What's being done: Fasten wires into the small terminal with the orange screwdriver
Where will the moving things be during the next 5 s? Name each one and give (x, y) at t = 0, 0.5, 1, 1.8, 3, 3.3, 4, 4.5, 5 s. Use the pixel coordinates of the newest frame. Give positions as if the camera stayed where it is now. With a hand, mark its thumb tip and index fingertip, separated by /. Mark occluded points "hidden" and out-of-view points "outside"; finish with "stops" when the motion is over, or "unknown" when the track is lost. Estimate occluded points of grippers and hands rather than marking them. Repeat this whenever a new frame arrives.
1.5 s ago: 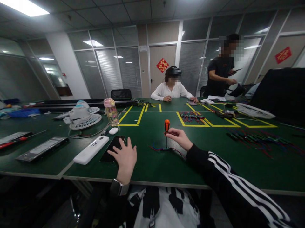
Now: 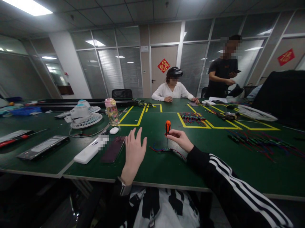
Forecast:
left hand: (145, 137)/(142, 128) (172, 125)/(176, 122) (174, 127)/(176, 123) (179, 127)/(181, 126) (169, 122)/(170, 118) (168, 121)/(171, 119) (168, 122)/(171, 117) stops
right hand: (166, 137)/(167, 136) (166, 150)/(165, 141) (167, 153)/(167, 150) stops

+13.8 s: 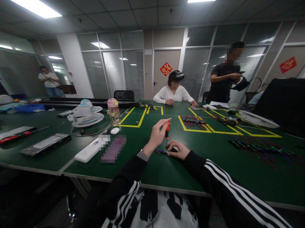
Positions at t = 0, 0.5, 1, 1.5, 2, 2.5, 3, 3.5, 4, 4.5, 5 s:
left hand: (168, 124)/(172, 119) (168, 124)/(172, 119) (170, 125)/(173, 119) (172, 126)/(173, 121) (171, 125)/(173, 121) (171, 125)/(174, 120) (169, 124)/(174, 120) (172, 125)/(177, 120) (177, 127)/(178, 124) (179, 129)/(179, 127) (178, 128)/(184, 125)

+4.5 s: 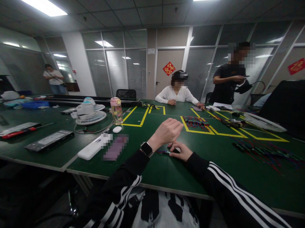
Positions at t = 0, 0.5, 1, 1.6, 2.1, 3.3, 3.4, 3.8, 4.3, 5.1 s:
right hand: (169, 155)/(171, 154) (169, 155)/(171, 153) (168, 155)/(171, 153) (169, 155)/(171, 153) (169, 155)/(171, 153) (168, 154)/(171, 153) (168, 154)/(171, 153) (168, 155)/(171, 153) (168, 155)/(171, 154) (153, 171)/(146, 157)

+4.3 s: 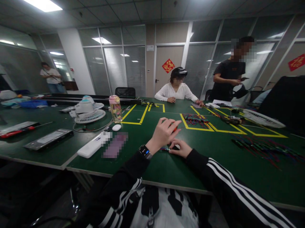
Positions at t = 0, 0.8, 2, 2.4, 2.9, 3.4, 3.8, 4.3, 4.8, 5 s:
left hand: (180, 130)/(180, 122) (180, 128)/(181, 121) (176, 124)/(180, 120) (175, 123)/(179, 119) (177, 124)/(179, 121) (177, 126)/(178, 121) (178, 127)/(178, 121) (178, 127)/(179, 122) (175, 124)/(177, 122) (171, 122)/(177, 119)
right hand: (168, 152)/(171, 151) (153, 168)/(145, 154) (170, 152)/(171, 150) stops

